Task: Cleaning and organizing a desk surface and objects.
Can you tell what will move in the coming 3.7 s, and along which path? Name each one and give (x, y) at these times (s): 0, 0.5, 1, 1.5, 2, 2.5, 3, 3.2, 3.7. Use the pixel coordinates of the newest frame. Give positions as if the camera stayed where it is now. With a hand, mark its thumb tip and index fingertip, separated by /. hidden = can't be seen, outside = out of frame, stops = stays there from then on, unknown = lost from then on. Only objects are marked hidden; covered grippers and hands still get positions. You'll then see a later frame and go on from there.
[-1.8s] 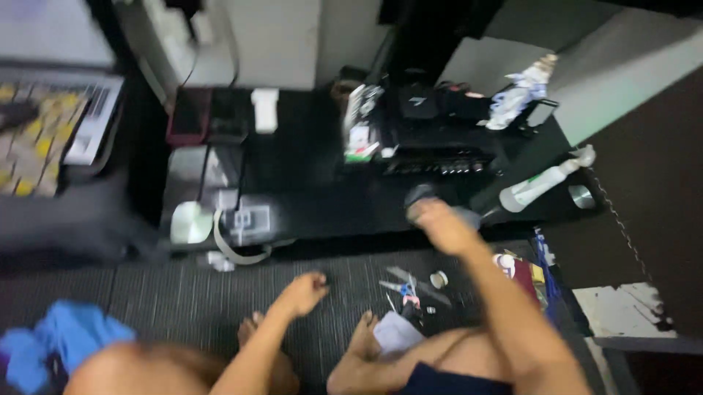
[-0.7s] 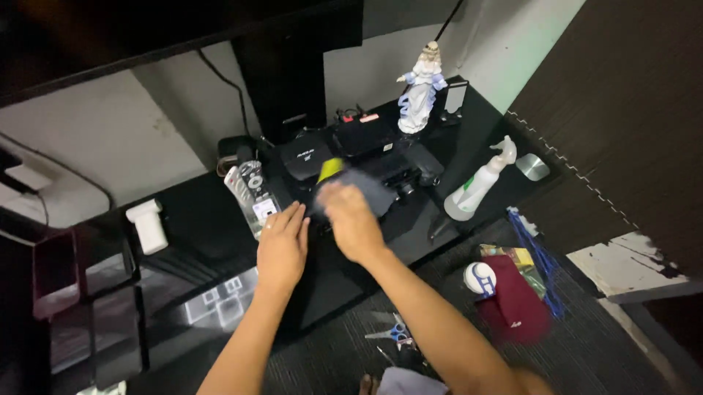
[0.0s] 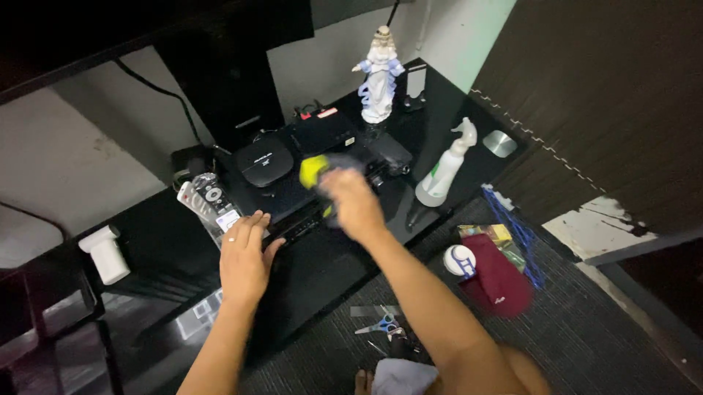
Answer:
gray and yellow cloth: (327, 176) (304, 249) (383, 250) (416, 301) (402, 269) (426, 233) (335, 242) (230, 360) (311, 268)
white spray bottle: (444, 171) (444, 171) (444, 171) (389, 197) outside (360, 325) outside outside outside
left hand: (279, 241)/(265, 216) (286, 250)/(272, 228) (476, 160)/(415, 133) (409, 191)/(385, 172) (234, 363)/(213, 347) (378, 273)/(359, 265) outside outside outside/(263, 390)
right hand: (327, 199)/(316, 190) (322, 236)/(313, 232) (389, 240)/(395, 244) (395, 282)/(391, 283) (387, 246)/(388, 254) (429, 211)/(422, 212) (342, 277)/(318, 257) (256, 367)/(225, 364) (332, 290)/(314, 279)

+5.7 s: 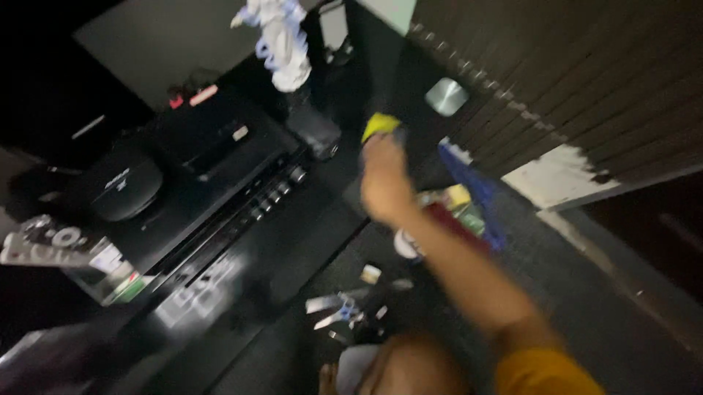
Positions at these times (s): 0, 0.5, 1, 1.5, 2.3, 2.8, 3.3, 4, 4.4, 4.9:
gray and yellow cloth: (382, 134) (251, 304) (427, 129) (275, 245) (346, 174) (365, 181) stops
bunch of keys with fobs: (352, 347) (352, 347) (352, 347) (352, 347) (352, 347) hidden hidden (141, 298) (123, 301) (119, 234)
right hand: (373, 170)/(376, 141) (288, 312)/(257, 315) (410, 155)/(414, 126) (279, 279)/(270, 248) (353, 200)/(334, 181) (342, 308)/(350, 305) (337, 289)/(338, 290) (163, 220)/(165, 228) (137, 240)/(143, 251) (157, 212)/(145, 201)

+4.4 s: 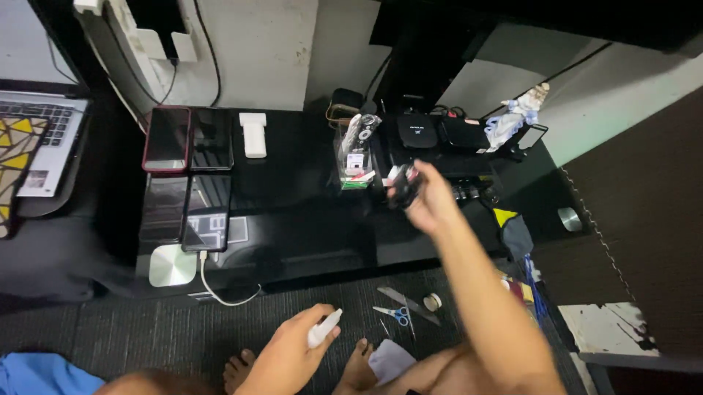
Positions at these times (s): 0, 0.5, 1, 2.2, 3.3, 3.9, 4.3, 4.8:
white spray bottle: (322, 330) (331, 324) (318, 233) (322, 247) (296, 220) stops
bunch of keys with fobs: (403, 184) (431, 154) (440, 217) (417, 247) (397, 241) (414, 276) (395, 264) (373, 252)
left hand: (338, 329)/(335, 310) (345, 322)/(342, 303) (346, 219)/(327, 195) (352, 210)/(334, 195) (337, 264)/(323, 251) (395, 254)/(398, 265) (385, 249)/(374, 247) (366, 235)/(357, 234)
right hand: (417, 163)/(410, 170) (427, 159)/(434, 150) (426, 213)/(436, 206) (413, 219)/(397, 226) (378, 243)/(379, 243) (397, 282)/(397, 275) (489, 244)/(509, 243) (550, 240)/(551, 238)

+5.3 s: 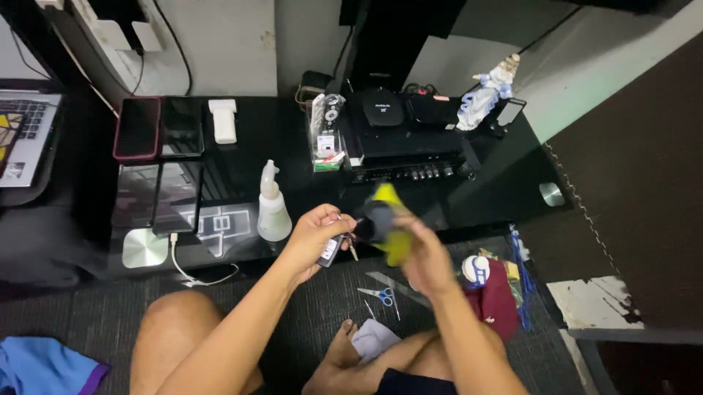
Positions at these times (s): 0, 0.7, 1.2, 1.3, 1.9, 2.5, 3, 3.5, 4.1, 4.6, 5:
gray and yellow cloth: (384, 223) (356, 218) (361, 214) (364, 215) (391, 222) (372, 236) (381, 242) (388, 224) (397, 221) (401, 220) (390, 242)
bunch of keys with fobs: (337, 244) (333, 246) (337, 247) (341, 251) (349, 252) (363, 205) (357, 221) (360, 272) (367, 227) (372, 198) (376, 174)
left hand: (350, 223)/(339, 222) (344, 222)/(347, 220) (345, 221)/(346, 220) (351, 225)/(351, 224) (350, 227)/(359, 230) (360, 210)/(366, 205) (347, 195)/(354, 209) (381, 253)/(371, 262) (369, 209)/(377, 211) (380, 207)/(388, 208) (397, 169)/(376, 159)
right hand: (412, 225)/(399, 219) (363, 215)/(358, 216) (362, 218)/(369, 215) (371, 211)/(373, 215) (409, 204)/(392, 199) (364, 228)/(367, 222) (387, 225)/(379, 218) (394, 216)/(379, 217) (401, 211)/(383, 196) (392, 227)/(385, 210) (375, 233)/(368, 239)

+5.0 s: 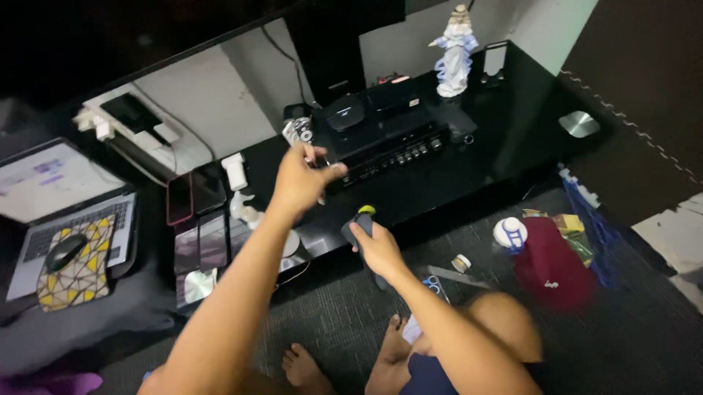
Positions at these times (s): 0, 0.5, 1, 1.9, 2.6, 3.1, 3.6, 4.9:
gray and yellow cloth: (364, 230) (371, 206) (366, 199) (366, 201) (393, 215) (361, 217) (298, 209) (304, 268)
white spray bottle: (253, 218) (253, 218) (253, 218) (253, 218) (253, 218) (232, 235) (212, 233) (242, 235)
bunch of keys with fobs: (321, 176) (344, 126) (360, 137) (351, 132) stops
left hand: (338, 164)/(314, 163) (349, 95)/(336, 88) (364, 106)/(347, 96) (354, 106)/(337, 96) (297, 265)/(276, 266) (248, 228)/(238, 224) (229, 229)/(230, 230) (233, 216)/(233, 222)
right hand: (352, 227)/(353, 234) (365, 208)/(366, 220) (360, 202)/(360, 212) (360, 204)/(365, 219) (403, 220)/(396, 211) (377, 211)/(372, 202) (283, 234)/(271, 220) (284, 289)/(278, 272)

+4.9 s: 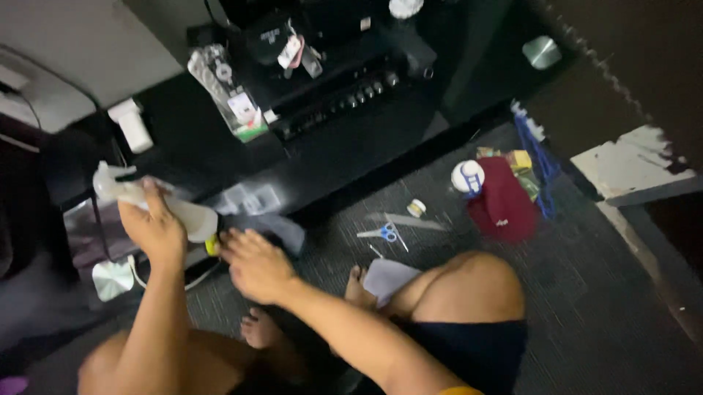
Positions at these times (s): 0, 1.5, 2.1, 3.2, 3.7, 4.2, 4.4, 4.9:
gray and yellow cloth: (258, 235) hidden hidden hidden (413, 211) (389, 204) (371, 217) (312, 240)
blue-handled scissors: (382, 233) (382, 233) (382, 233) (368, 246) (372, 181) (347, 167) (295, 161) (215, 177)
clear plastic ruler: (409, 221) (409, 221) hidden (438, 219) (414, 147) (347, 121) (317, 115) (263, 118)
left hand: (148, 181)/(150, 189) (366, 285)/(360, 273) (387, 264)/(390, 252) (375, 268)/(376, 261) (390, 200)/(389, 191) (367, 183)/(362, 181) (326, 168)/(330, 166) (251, 180)/(256, 173)
right hand: (237, 262)/(225, 243) (411, 246)/(411, 226) (405, 245)/(409, 239) (439, 248)/(439, 238) (394, 190)/(389, 182) (363, 172)/(369, 170) (336, 179)/(338, 171) (265, 199)/(260, 197)

